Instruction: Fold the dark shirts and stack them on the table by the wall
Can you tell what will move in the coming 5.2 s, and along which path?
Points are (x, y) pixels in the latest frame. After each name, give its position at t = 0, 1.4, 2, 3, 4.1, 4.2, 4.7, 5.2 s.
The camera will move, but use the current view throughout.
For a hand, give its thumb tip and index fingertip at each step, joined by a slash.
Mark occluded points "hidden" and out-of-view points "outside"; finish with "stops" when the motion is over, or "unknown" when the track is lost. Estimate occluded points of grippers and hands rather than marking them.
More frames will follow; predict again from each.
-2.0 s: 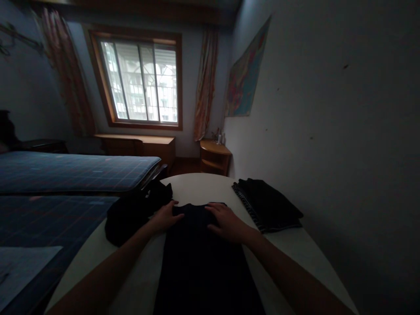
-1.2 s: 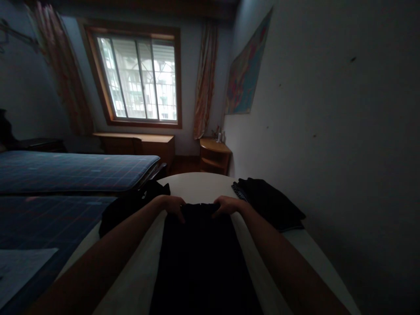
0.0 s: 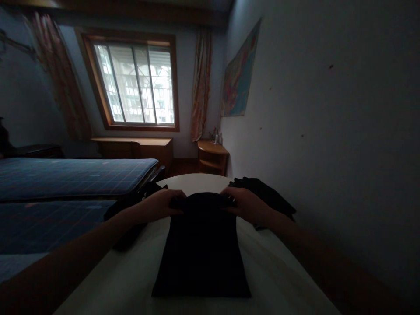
navy blue shirt: (202, 241) (205, 260) (202, 259) (203, 260) (210, 250) (211, 251) (231, 259) (231, 259)
left hand: (182, 213)/(186, 204) (188, 255)/(195, 248) (176, 226)/(180, 217) (186, 252)/(194, 233) outside/(233, 304) outside/(231, 302) (195, 261)/(211, 251) (204, 273)/(214, 255)
right hand: (223, 208)/(219, 201) (221, 247)/(218, 242) (242, 233)/(232, 222) (222, 261)/(215, 241) (227, 240)/(228, 241) (228, 241)/(230, 243) (245, 237)/(252, 247) (235, 233)/(240, 232)

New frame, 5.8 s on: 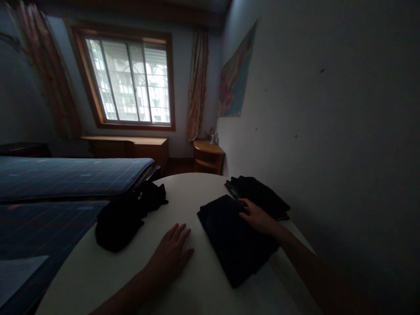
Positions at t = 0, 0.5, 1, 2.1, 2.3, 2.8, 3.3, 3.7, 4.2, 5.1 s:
navy blue shirt: (235, 236) (243, 200) (258, 186) (269, 189) (263, 193) stops
black polo shirt with striped shoulder: (125, 217) (125, 217) (125, 217) (125, 217) (125, 217) (136, 204) (167, 212) (186, 228) (191, 248) (198, 243)
left hand: (191, 249)/(190, 230) (192, 249)/(190, 231) (191, 250)/(190, 231) (191, 249)/(190, 231) (188, 244)/(190, 232) (139, 210)/(136, 198) (173, 228)/(182, 216) (181, 237)/(185, 217) (186, 237)/(185, 245) (177, 249)/(187, 231)
right hand: (241, 213)/(236, 202) (240, 181)/(231, 176) (258, 172)/(253, 168) (242, 183)/(245, 180) (234, 187)/(235, 181) (219, 226)/(219, 215) (219, 226)/(218, 208) (216, 231)/(210, 219) (230, 214)/(230, 202) (236, 231)/(229, 207)

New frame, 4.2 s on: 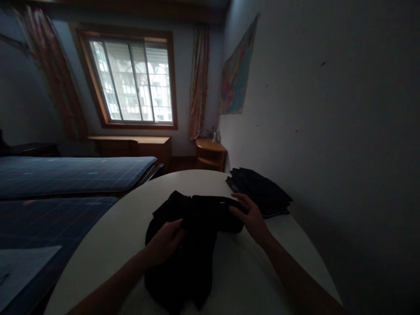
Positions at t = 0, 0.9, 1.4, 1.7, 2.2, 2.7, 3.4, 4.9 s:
black polo shirt with striped shoulder: (192, 236) (199, 232) (189, 218) (192, 220) (190, 221) (193, 222) (194, 220) (201, 224)
left hand: (187, 227)/(187, 235) (179, 239)/(189, 223) (159, 205)/(158, 195) (177, 224)/(174, 200) (159, 205)/(160, 197) (174, 220)/(176, 203) (169, 218)/(172, 212) (155, 203)/(158, 200)
right hand: (229, 207)/(230, 196) (235, 222)/(228, 200) (223, 219)/(233, 191) (210, 240)/(223, 201) (231, 211)/(230, 202) (218, 224)/(229, 195) (227, 210)/(229, 196) (251, 201)/(246, 198)

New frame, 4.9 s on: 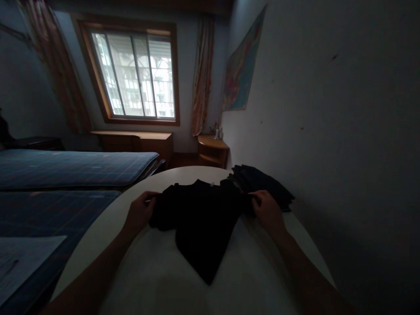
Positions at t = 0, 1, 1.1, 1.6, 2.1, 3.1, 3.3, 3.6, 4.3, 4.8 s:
black polo shirt with striped shoulder: (202, 219) (205, 224) (207, 226) (201, 236) (202, 246) (201, 251) (199, 252) (197, 255) (197, 245) (197, 238)
left hand: (157, 197)/(159, 195) (186, 235)/(194, 225) (187, 242)/(193, 235) (203, 313)/(205, 308) (185, 246)/(188, 214) (175, 216)/(178, 205) (170, 212)/(170, 213) (163, 213)/(157, 218) (161, 197)/(162, 199) (175, 191)/(173, 186)
right hand: (253, 198)/(248, 195) (233, 236)/(237, 236) (234, 233)/(239, 237) (220, 245)/(214, 224) (224, 251)/(221, 242) (221, 245)/(220, 241) (221, 234)/(214, 219) (221, 232)/(222, 227) (233, 215)/(225, 208) (233, 193)/(227, 190)

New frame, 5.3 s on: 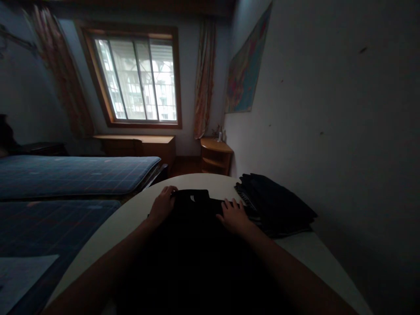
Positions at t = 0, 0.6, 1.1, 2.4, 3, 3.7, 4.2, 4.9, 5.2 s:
black polo shirt with striped shoulder: (196, 254) (197, 243) (198, 236) (195, 251) (196, 243) (196, 252) (198, 252) (194, 254) (196, 246)
left hand: (173, 197)/(178, 193) (181, 189)/(183, 185) (195, 195)/(191, 185) (174, 220)/(168, 209) (175, 203)/(172, 195) (179, 217)/(175, 207) (183, 212)/(177, 203) (169, 229)/(172, 222) (169, 226)/(172, 222)
right hand: (216, 215)/(219, 203) (201, 206)/(209, 197) (203, 196)/(211, 189) (214, 242)/(216, 223) (213, 224)/(217, 211) (214, 231)/(210, 215) (214, 228)/(214, 213) (211, 237)/(209, 232) outside/(187, 313)

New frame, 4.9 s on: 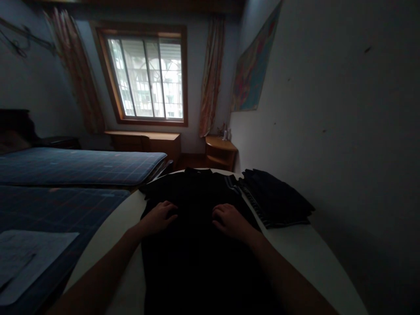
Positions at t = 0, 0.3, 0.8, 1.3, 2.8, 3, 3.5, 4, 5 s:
black polo shirt with striped shoulder: (198, 236) (199, 229) (200, 235) (201, 236) (197, 246) (198, 243) (202, 236) stops
left hand: (176, 214)/(178, 209) (176, 211)/(178, 209) (173, 211)/(176, 210) (179, 212)/(178, 205) (180, 246)/(178, 227) (184, 228)/(180, 212) (199, 205)/(192, 192) (197, 206)/(193, 194) (195, 205)/(192, 195)
right hand: (213, 222)/(211, 218) (179, 286)/(191, 279) outside/(128, 314) outside (216, 277)/(216, 242) (220, 240)/(221, 220) (225, 201)/(232, 190) (242, 187)/(242, 183) (217, 210)/(217, 200)

